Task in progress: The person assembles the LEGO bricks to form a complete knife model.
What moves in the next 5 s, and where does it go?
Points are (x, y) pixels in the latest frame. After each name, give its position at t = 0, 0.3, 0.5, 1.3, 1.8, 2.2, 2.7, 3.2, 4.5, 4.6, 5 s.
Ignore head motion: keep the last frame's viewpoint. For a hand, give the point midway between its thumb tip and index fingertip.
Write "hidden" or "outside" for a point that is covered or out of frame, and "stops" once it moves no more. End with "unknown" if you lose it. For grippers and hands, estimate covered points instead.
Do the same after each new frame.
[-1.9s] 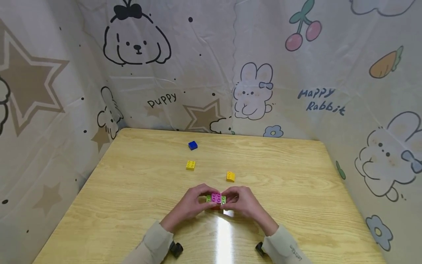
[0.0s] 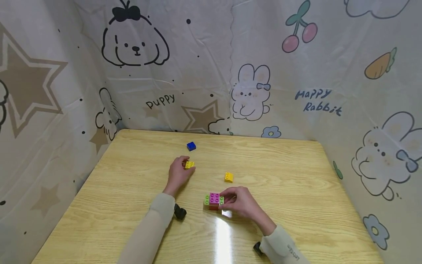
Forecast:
yellow square LEGO brick: (189, 165) (189, 165) (189, 164) (189, 165) (195, 166) (200, 171) (206, 177) (210, 185) (214, 195) stops
left hand: (193, 161) (193, 162) (192, 163) (193, 163) (199, 164) (204, 168) (208, 175) (212, 184) (215, 192) stops

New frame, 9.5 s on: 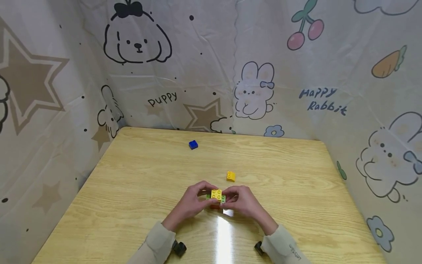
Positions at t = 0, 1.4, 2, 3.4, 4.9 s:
left hand: (217, 193) (218, 193) (216, 187) (195, 142) (198, 145)

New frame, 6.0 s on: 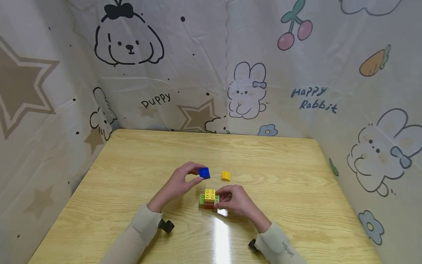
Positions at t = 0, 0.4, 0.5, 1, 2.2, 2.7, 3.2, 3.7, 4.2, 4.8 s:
blue square LEGO brick: (204, 173) (208, 185) (209, 186) (209, 190) stops
left hand: (205, 171) (209, 183) (210, 184) (210, 189) stops

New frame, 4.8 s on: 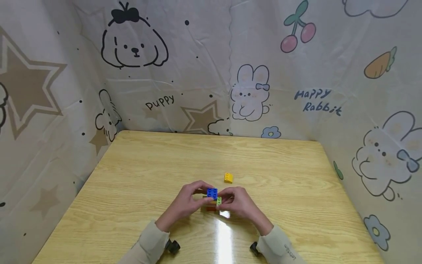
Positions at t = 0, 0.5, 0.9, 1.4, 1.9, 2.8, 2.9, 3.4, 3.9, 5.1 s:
left hand: (214, 192) (214, 192) (214, 192) (213, 190) (205, 197) stops
right hand: (216, 200) (216, 200) (216, 200) (216, 200) (216, 200) (223, 186) (227, 179) (229, 174) stops

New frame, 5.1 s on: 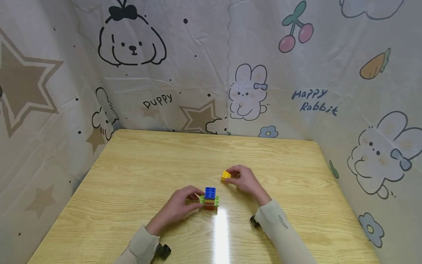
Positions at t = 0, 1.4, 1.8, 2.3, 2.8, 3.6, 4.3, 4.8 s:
golden yellow curved LEGO brick: (226, 176) (213, 185) (211, 188) stops
right hand: (225, 175) (212, 184) (210, 187) stops

